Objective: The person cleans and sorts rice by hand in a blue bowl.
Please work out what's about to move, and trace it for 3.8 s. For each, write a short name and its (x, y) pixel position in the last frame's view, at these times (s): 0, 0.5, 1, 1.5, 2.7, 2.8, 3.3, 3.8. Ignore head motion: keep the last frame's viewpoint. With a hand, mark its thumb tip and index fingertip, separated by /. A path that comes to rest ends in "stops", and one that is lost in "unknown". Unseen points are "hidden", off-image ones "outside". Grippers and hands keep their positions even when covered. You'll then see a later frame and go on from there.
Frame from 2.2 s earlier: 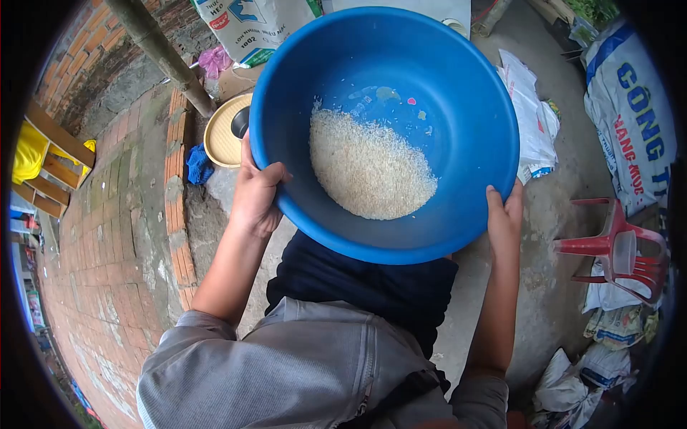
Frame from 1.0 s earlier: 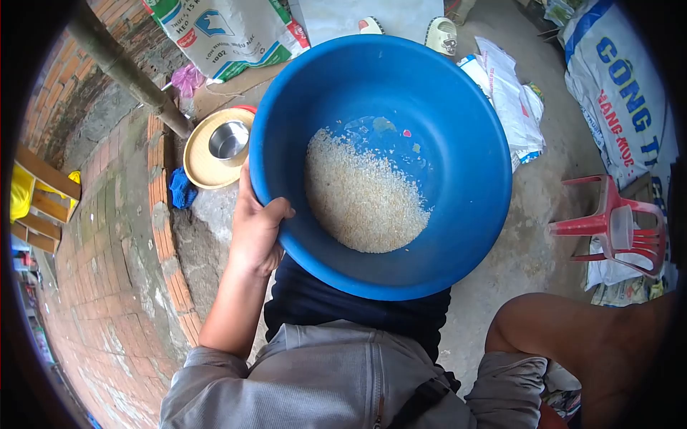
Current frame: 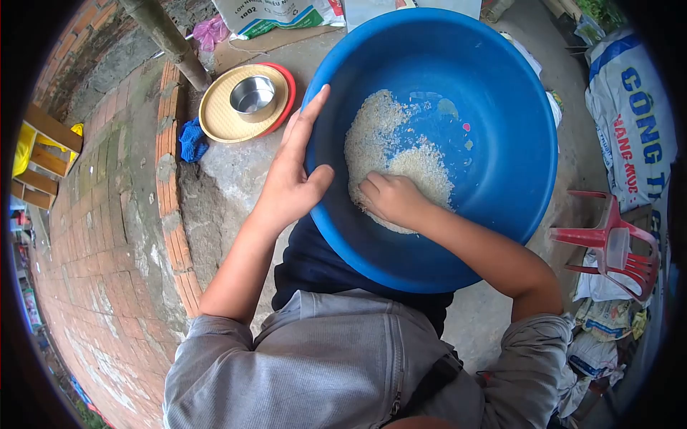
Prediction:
large blue plastic bowl: (428, 150) (411, 140) (422, 138) (413, 136) (423, 138) (427, 142) (432, 153) (437, 152)
white rice grains: (395, 166) (392, 162) (415, 170) (418, 152) (421, 151) (424, 155) (433, 171) (403, 173)
left hand: (320, 170)/(326, 92) (318, 157)/(322, 88) (322, 154)/(340, 98) (306, 155)/(323, 105) (309, 159)/(330, 104) (316, 149)/(326, 83) (447, 139)/(465, 119) (461, 228)/(477, 213)
right hand: (365, 200)/(368, 191) (357, 128)/(365, 88) (454, 163)/(436, 157) (407, 204)/(397, 201) (478, 51)/(504, 39) (485, 58)/(510, 57) (499, 60)/(524, 66) (498, 61)/(520, 63)

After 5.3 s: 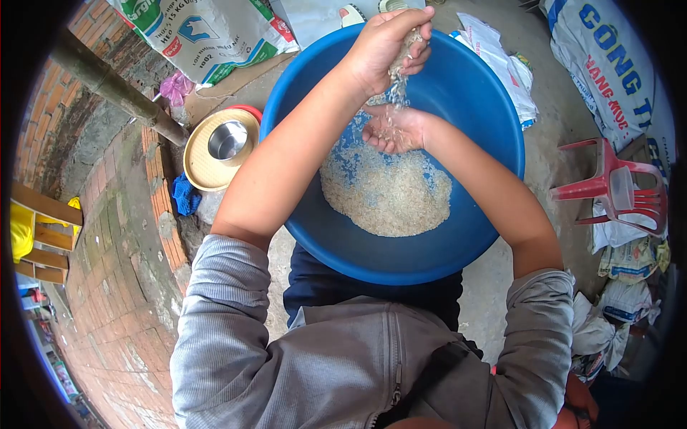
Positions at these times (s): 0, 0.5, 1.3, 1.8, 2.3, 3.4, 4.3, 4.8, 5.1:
white rice grains: (386, 184) (386, 186) (385, 187) (386, 206) (384, 182) (384, 184) (387, 183) stops
left hand: (433, 12)/(429, 38) (419, 4)/(419, 32) (331, 160)/(354, 135) (351, 223)/(342, 201) (389, 112)/(395, 107) (387, 216)/(390, 211) (360, 125)/(375, 127) (382, 201)/(399, 199) (399, 224)/(395, 215)
right hand: (362, 105)/(366, 139) (364, 103)/(371, 132) (411, 160)/(421, 150) (391, 219)/(390, 214) (385, 105)/(382, 105) (390, 189)/(387, 193) (417, 136)/(404, 116) (406, 195)/(407, 183) (395, 215)/(395, 217)

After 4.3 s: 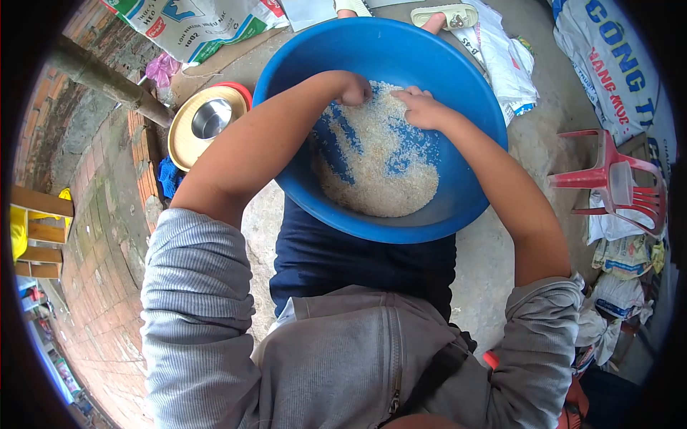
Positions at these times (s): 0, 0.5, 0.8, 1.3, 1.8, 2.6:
white rice grains: (378, 161) (382, 162) (380, 157) (377, 184) (375, 181) (377, 176)
left hand: (349, 100)/(366, 102) (371, 180)/(389, 178) (389, 205)/(385, 195) (398, 68)/(414, 67) (403, 96)/(414, 96) (322, 145)/(316, 146)
right hand: (411, 112)/(397, 91) (397, 174)/(398, 161) (385, 196)/(384, 198) (437, 76)/(419, 78) (420, 90)/(415, 92) (436, 171)/(439, 178)

